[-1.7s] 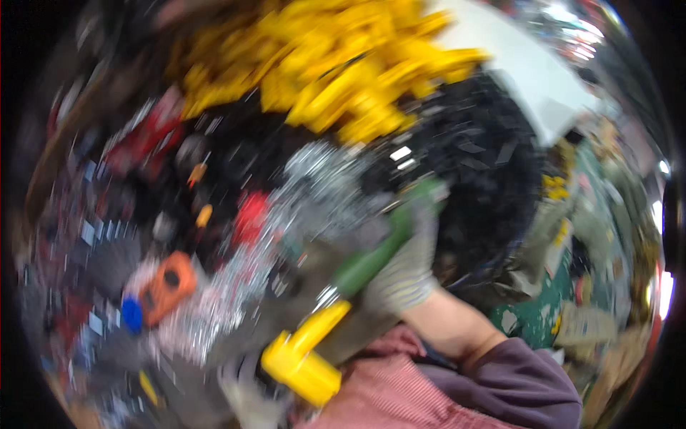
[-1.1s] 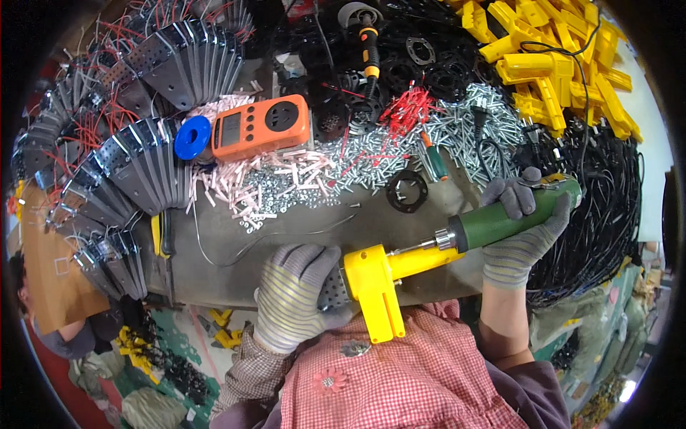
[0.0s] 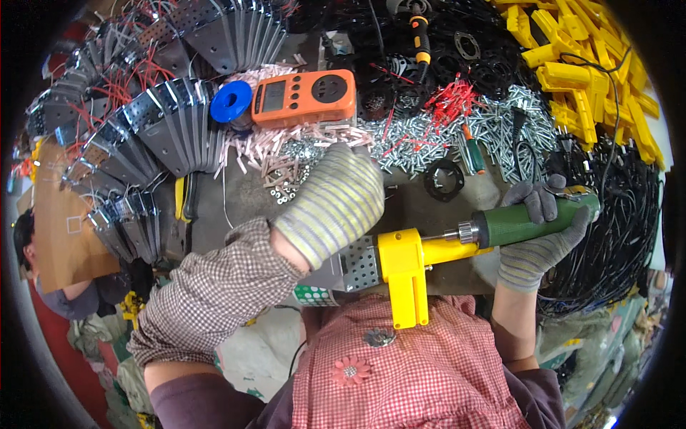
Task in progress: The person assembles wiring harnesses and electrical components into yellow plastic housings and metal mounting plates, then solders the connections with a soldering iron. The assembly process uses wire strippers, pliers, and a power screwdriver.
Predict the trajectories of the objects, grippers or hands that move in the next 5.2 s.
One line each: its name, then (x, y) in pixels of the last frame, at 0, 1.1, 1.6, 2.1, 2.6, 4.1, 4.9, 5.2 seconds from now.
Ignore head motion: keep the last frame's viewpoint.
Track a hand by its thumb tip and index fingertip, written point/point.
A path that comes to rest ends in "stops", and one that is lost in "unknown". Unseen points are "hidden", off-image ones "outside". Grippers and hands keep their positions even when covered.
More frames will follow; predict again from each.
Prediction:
green power screwdriver: (523, 222) (526, 223) (527, 222) (528, 224) (554, 245) (522, 261) (521, 267) (521, 268)
left hand: (358, 189)/(354, 184) (367, 260)/(362, 249) (366, 262)/(368, 241) (369, 261)/(371, 237) (278, 212)/(270, 204) (368, 287)/(363, 277) (362, 290)/(362, 283) (362, 289)/(360, 285)
right hand: (591, 210)/(563, 184) (594, 212)/(567, 188) (594, 209)/(567, 189) (596, 214)/(571, 189) (617, 252)/(601, 214) (591, 257)/(566, 236) (587, 275)/(563, 248) (582, 275)/(560, 245)

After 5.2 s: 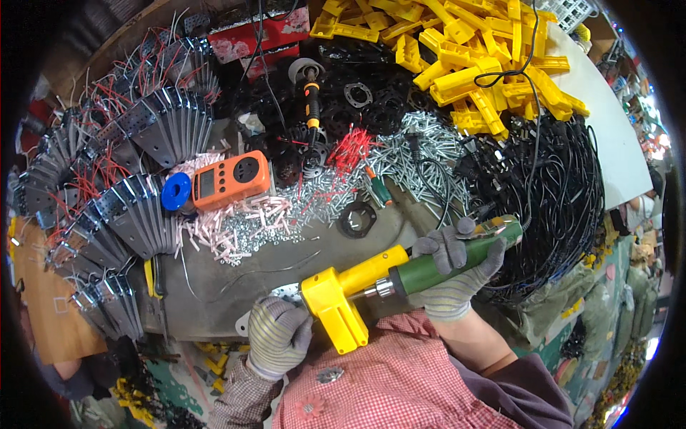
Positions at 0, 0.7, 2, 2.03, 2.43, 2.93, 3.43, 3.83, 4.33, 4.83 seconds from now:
green power screwdriver: (445, 263) (451, 257) (445, 267) (445, 266) (442, 259) (445, 259) (481, 120) (483, 144) stops
assembled yellow heating tool with metal plate: (325, 297) (324, 303) (324, 303) (324, 303) (324, 303) (324, 303) (330, 299) (331, 299) (267, 282) (257, 263)
yellow and black pliers: (155, 287) (155, 287) (244, 331) (242, 328) (200, 329) (172, 297) stops
black power cord with plug: (414, 144) (414, 144) (414, 144) (414, 144) (414, 144) (414, 144) (414, 144) (418, 140) (286, 148) (236, 173)
left hand: (309, 321)/(304, 318) (284, 316)/(271, 299) (279, 319)/(255, 298) (279, 317)/(257, 295) (211, 328)/(197, 295) (266, 320)/(239, 282) (300, 334)/(290, 286) (304, 339)/(286, 289) (245, 301)/(226, 295) (234, 295)/(216, 278)
right hand: (509, 247)/(471, 230) (509, 242)/(477, 223) (504, 239)/(468, 226) (505, 241)/(469, 228) (507, 239)/(470, 223) (508, 240)/(468, 223) (485, 137)/(497, 101) (413, 151)/(433, 139) (311, 139)/(298, 125) (249, 160)/(246, 161)

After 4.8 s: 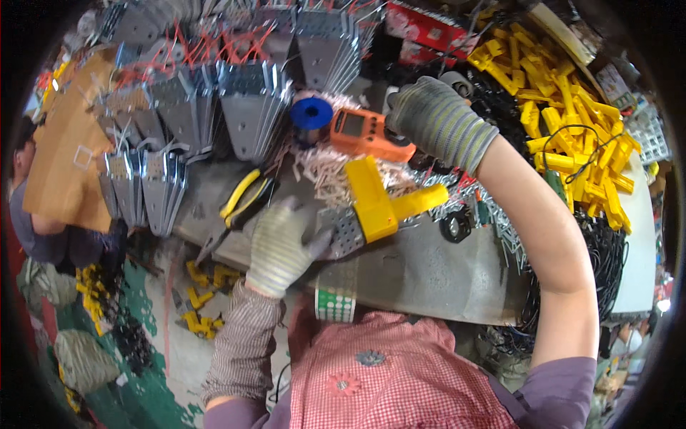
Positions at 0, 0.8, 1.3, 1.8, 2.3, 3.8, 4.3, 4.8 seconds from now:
assembled yellow heating tool with metal plate: (375, 214) (373, 216) (373, 216) (376, 211) (354, 223) hidden hidden hidden
black power cord with plug: (399, 127) (399, 130) (399, 130) (399, 130) (412, 107) hidden hidden hidden
black plastic ring: (456, 225) (456, 225) (456, 225) hidden hidden (480, 288) (473, 286) (478, 284)
perforated metal heating plate with wires: hidden hidden hidden hidden hidden (160, 181) (364, 260) (418, 284)
left hand: (326, 233)/(314, 207) (326, 314)/(325, 305) (329, 310)/(322, 301) (356, 251)/(338, 184) (333, 269)/(312, 206) (170, 210)/(147, 204) (335, 285)/(329, 242) (439, 302)/(451, 287)
right hand: (414, 123)/(409, 122) (337, 311)/(329, 293) (342, 300)/(340, 283) (395, 179)/(399, 173) (428, 163)/(439, 96) (476, 301)/(487, 288) (472, 307)/(486, 277) (476, 303)/(497, 264)

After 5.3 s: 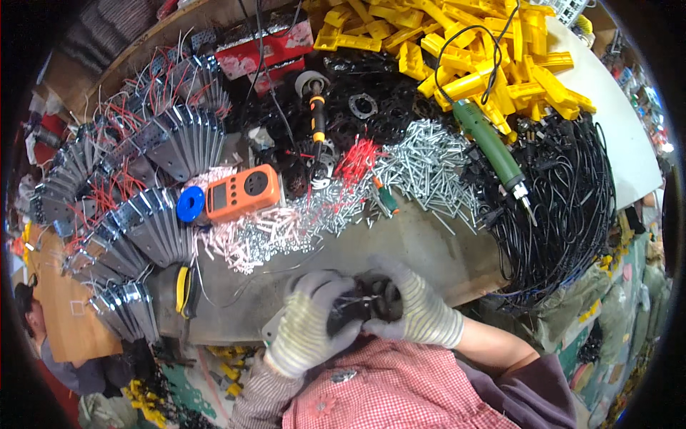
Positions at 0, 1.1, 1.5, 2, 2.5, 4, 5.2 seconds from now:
black plastic ring: (377, 300) (354, 304) (348, 311) (344, 316) hidden hidden hidden
yellow plastic housing: hidden hidden (548, 80) (531, 96) (327, 223) (336, 267) (366, 318)
left hand: (354, 326)/(351, 292) (351, 338)/(343, 278) (360, 319)/(356, 272) (361, 319)/(354, 273) (334, 282)/(323, 246) (321, 305)/(304, 286) (330, 299)/(334, 291)
right hand: (370, 325)/(371, 259) (364, 332)/(361, 267) (515, 91)/(518, 80) (527, 65)/(538, 32) (435, 216)/(444, 200) (356, 265)/(355, 238) (411, 317)/(389, 301)

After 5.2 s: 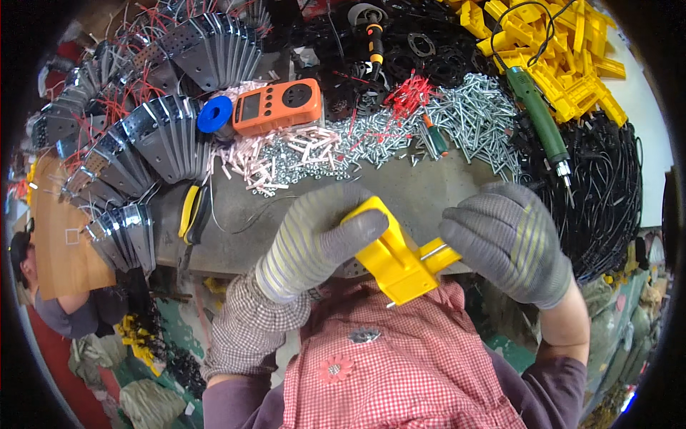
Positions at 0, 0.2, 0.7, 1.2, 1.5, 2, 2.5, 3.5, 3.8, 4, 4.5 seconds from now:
green power screwdriver: (539, 118) (539, 118) (539, 118) (539, 118) (539, 118) (537, 116) (512, 192) (501, 198) stops
perforated metal heating plate with wires: (345, 268) (344, 263) (342, 254) (339, 251) (341, 250) (339, 241) (333, 249) (324, 253) (324, 253) (324, 253) (330, 253)
yellow plastic housing: (402, 263) (403, 264) (419, 237) (394, 224) (392, 222) (390, 225) stops
left hand: (375, 228)/(374, 223) (380, 223)/(382, 215) (385, 277)/(385, 192) (379, 269)/(373, 186) (381, 263)/(374, 172) (387, 268)/(390, 171) (383, 265)/(389, 173) (241, 200)/(238, 193) (251, 198)/(244, 193) (294, 218)/(292, 212) (352, 239)/(345, 232)
right hand: (459, 267)/(442, 243) (459, 268)/(444, 239) (448, 257)/(441, 225) (423, 245)/(414, 216) (421, 240)/(419, 218) (542, 133)/(553, 102) (561, 166)/(531, 139) (548, 175)/(528, 156) (548, 175)/(526, 156) (548, 176)/(527, 158) (553, 179)/(531, 165)

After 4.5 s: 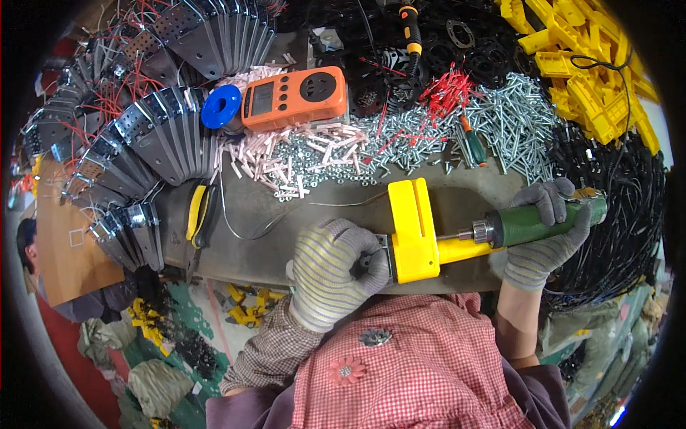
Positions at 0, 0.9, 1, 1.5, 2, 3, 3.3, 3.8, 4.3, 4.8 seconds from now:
green power screwdriver: (536, 221) (536, 223) (536, 223) (565, 242) (541, 254) (534, 255) (538, 256) (559, 247) (539, 55) (525, 75)
perforated metal heating plate with wires: (352, 265) (352, 265) (352, 267) (351, 261) (351, 261) (343, 257) (346, 254) (341, 255) (344, 247) (339, 252)
left hand: (378, 257)/(371, 249) (378, 256)/(382, 242) (377, 255)/(383, 244) (330, 195)/(327, 184) (338, 183)/(334, 177) (380, 286)/(379, 275) (384, 285)/(387, 273) (377, 283)/(380, 279) stops
right hand: (593, 210)/(573, 192) (594, 215)/(577, 196) (593, 216)/(575, 195) (620, 253)/(610, 218) (597, 256)/(584, 230) (591, 251)/(575, 233) (591, 254)/(575, 235) (614, 241)/(592, 202) (534, 58)/(554, 47) (659, 197)/(662, 202)

